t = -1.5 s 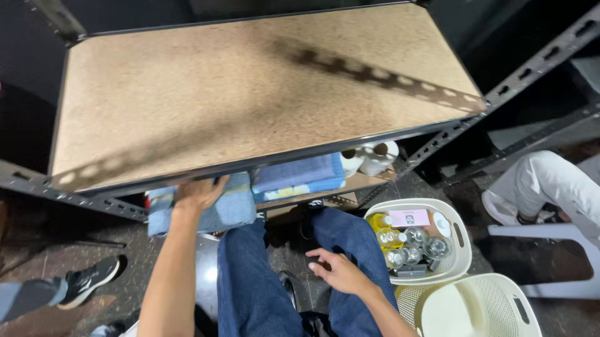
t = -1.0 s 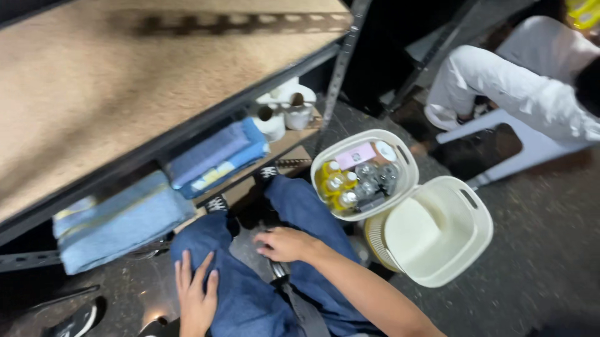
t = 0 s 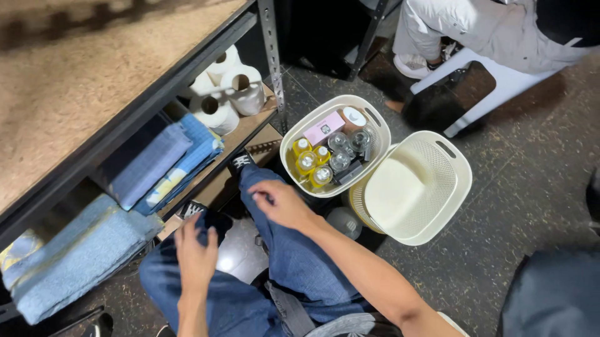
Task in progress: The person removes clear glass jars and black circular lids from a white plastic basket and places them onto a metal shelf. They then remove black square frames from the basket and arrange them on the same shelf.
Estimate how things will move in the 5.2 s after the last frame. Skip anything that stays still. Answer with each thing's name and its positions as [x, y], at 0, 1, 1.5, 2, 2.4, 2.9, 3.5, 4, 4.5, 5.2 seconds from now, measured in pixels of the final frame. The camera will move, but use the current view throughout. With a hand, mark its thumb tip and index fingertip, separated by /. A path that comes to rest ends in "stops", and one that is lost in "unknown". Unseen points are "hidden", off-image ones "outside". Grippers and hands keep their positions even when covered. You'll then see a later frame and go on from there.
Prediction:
small clear glass jar: [322, 175] [319, 176] [331, 170] [304, 187] [89, 262] outside outside outside outside hidden
left hand: [212, 230]/[200, 213] [305, 183]/[312, 183] [304, 184]/[310, 183] [287, 225]/[257, 181] [119, 265]/[49, 256] outside outside outside outside [300, 191]/[302, 178]
right hand: [256, 196]/[248, 192] [312, 185]/[324, 164] [318, 177]/[333, 161] [300, 197]/[300, 172] [115, 272]/[102, 219] outside outside outside outside [298, 177]/[294, 168]

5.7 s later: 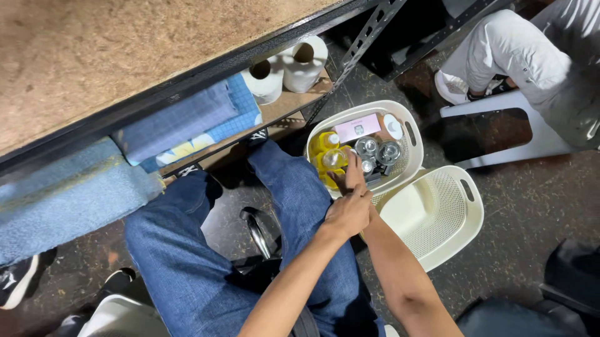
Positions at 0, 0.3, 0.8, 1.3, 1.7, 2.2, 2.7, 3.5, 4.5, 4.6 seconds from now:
small clear glass jar: [333, 160] [333, 163] [361, 164] [229, 218] outside outside outside outside outside outside
left hand: [366, 209]/[368, 199] [366, 202]/[370, 201] [338, 202]/[335, 174] [229, 250]/[196, 203] unknown
right hand: [327, 172]/[344, 145] [324, 170]/[334, 145] [357, 173]/[374, 151] [239, 222]/[232, 177] outside outside outside outside [259, 203]/[252, 201] [281, 197]/[275, 196]

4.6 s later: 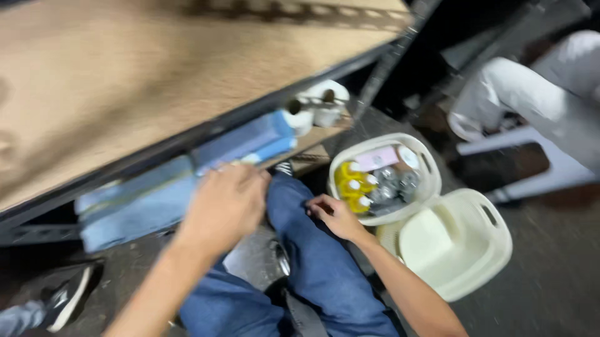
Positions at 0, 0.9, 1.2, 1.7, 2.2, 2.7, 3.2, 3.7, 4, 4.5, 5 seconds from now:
large round clear glass jar: [409, 183] [408, 178] [408, 179] [408, 181] [420, 183] [320, 224] [167, 197] outside outside outside outside
left hand: [260, 192]/[258, 188] [372, 210]/[375, 209] [376, 209]/[378, 208] [376, 202]/[377, 199] [373, 202]/[378, 196] [302, 216]/[320, 204] [208, 212]/[128, 181] [80, 157]/[78, 157] [77, 159]/[71, 153] [96, 149]/[91, 133] [102, 143]/[96, 134]
right hand: [311, 205]/[306, 205] [404, 192]/[418, 176] [400, 191]/[418, 170] [396, 185]/[420, 174] [420, 178]/[432, 179] [331, 253]/[308, 199] [188, 214]/[194, 129] outside outside outside outside

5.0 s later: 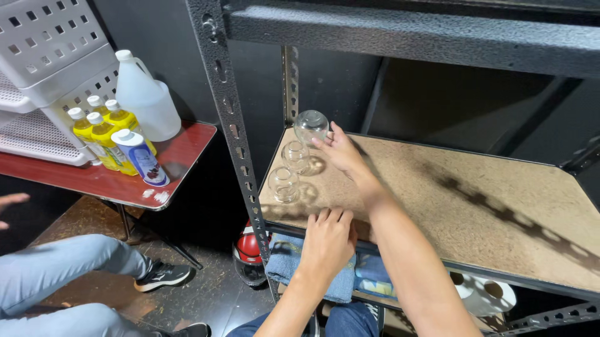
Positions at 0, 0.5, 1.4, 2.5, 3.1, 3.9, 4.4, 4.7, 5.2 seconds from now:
medium round clear glass jar: outside outside outside outside outside outside outside outside [408, 311]
left hand: [350, 227]/[349, 219] [354, 230]/[353, 223] [299, 126]/[310, 118] outside/[493, 335] outside outside outside outside [415, 327]/[405, 288]
right hand: [311, 140]/[332, 121] [332, 147]/[339, 130] [307, 125]/[316, 116] [438, 305]/[430, 294] outside outside outside outside outside/[417, 287]

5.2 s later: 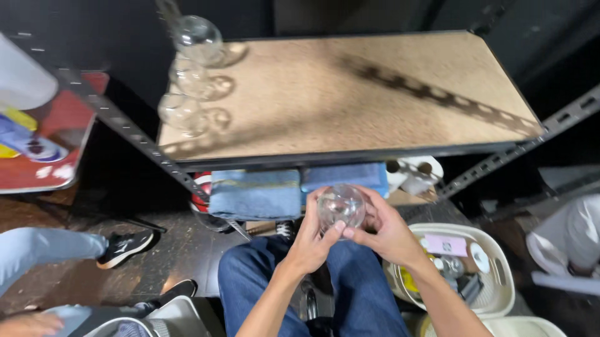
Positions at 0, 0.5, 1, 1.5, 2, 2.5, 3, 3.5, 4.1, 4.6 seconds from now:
medium round clear glass jar: [341, 208] [260, 74] [252, 39] [249, 39] stops
left hand: [343, 219]/[333, 188] [249, 99]/[223, 71] [255, 91]/[258, 78] [255, 92]/[261, 88] [254, 93]/[262, 89] [258, 99]/[265, 83] [413, 227]/[416, 222] [441, 300]/[443, 298] [453, 295]/[455, 291] [449, 294]/[453, 289]
right hand: [339, 234]/[346, 184] [253, 93]/[262, 51] [245, 57]/[255, 18] [242, 57]/[253, 15] [243, 56]/[256, 15] [286, 62]/[285, 33] [400, 221]/[396, 217] [446, 282]/[452, 278] [451, 277]/[461, 257] [450, 278]/[471, 264]

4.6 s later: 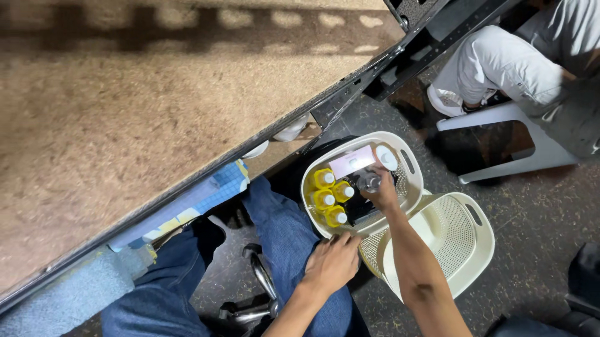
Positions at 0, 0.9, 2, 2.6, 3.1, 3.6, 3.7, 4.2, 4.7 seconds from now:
medium round clear glass jar: [369, 181] [237, 312] outside outside outside outside outside outside outside
left hand: [355, 252]/[358, 240] outside/[193, 305] outside outside outside outside outside outside outside
right hand: [362, 195]/[377, 170] outside/[226, 279] outside outside outside outside outside outside outside

